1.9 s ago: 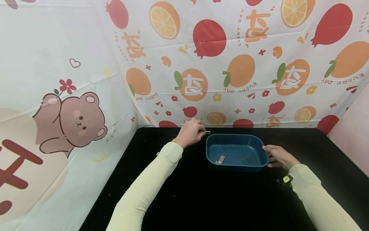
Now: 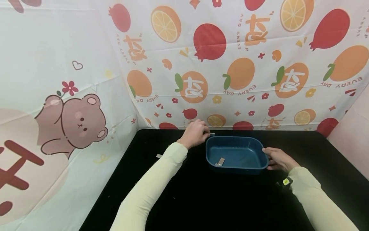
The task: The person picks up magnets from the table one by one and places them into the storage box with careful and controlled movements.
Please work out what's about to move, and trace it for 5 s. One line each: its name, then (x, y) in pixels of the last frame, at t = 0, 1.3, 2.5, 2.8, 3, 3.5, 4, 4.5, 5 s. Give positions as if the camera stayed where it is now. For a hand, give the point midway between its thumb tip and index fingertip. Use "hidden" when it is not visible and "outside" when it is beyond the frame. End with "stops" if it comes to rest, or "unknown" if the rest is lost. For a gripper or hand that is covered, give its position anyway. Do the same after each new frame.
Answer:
small silver rectangular magnet: (212, 134) (219, 137) (224, 143) (227, 144) (228, 145) (226, 149) (227, 151) (226, 154) (224, 156)
left hand: (200, 135) (207, 138) (214, 143) (216, 144) (217, 144) (217, 148) (218, 150) stops

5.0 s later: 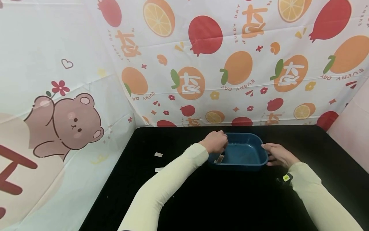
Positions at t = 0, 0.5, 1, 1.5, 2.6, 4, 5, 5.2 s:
left hand: (215, 150) (214, 151) (211, 145) (200, 140) (177, 136) (147, 149) (146, 153) (146, 153)

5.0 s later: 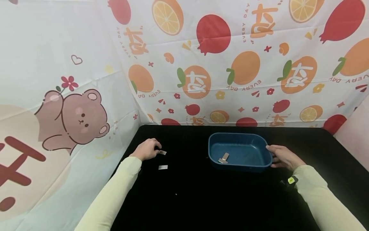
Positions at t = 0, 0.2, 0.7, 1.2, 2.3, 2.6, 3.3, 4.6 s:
small silver rectangular magnet: (163, 152) (163, 152) (163, 152) (163, 153) (162, 151) (162, 151) (160, 149) (169, 143)
left hand: (150, 150) (150, 151) (150, 151) (150, 152) (149, 155) (150, 155) (148, 152) (158, 144)

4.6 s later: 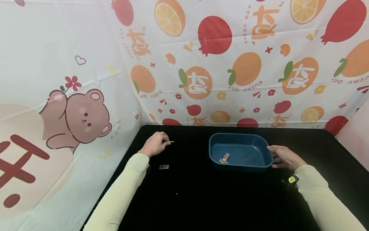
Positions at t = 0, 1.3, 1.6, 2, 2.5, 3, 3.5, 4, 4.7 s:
small silver rectangular magnet: (170, 142) (188, 131) (190, 131) (195, 130) (200, 131) (206, 130) (210, 133) (214, 134) (219, 136)
left hand: (159, 144) (176, 134) (179, 133) (184, 132) (188, 132) (194, 131) (199, 134) (203, 134) (208, 136)

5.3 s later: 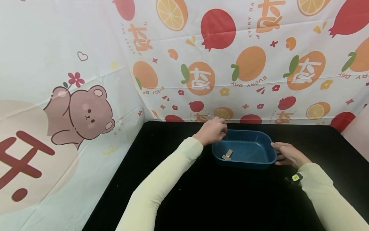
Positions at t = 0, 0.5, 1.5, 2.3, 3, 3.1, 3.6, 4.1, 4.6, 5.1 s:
small silver rectangular magnet: (225, 135) (229, 137) (233, 143) (233, 145) (232, 148) (232, 149) (228, 156) stops
left hand: (216, 136) (221, 137) (226, 142) (226, 142) (225, 145) (225, 146) (223, 149) (224, 142) (223, 142) (215, 139)

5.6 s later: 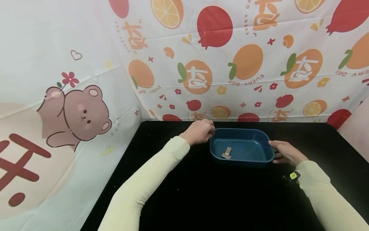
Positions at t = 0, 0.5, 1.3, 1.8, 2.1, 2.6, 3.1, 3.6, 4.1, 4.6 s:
left hand: (203, 136) (191, 136) (169, 146) (159, 154) (155, 159) (153, 164) stops

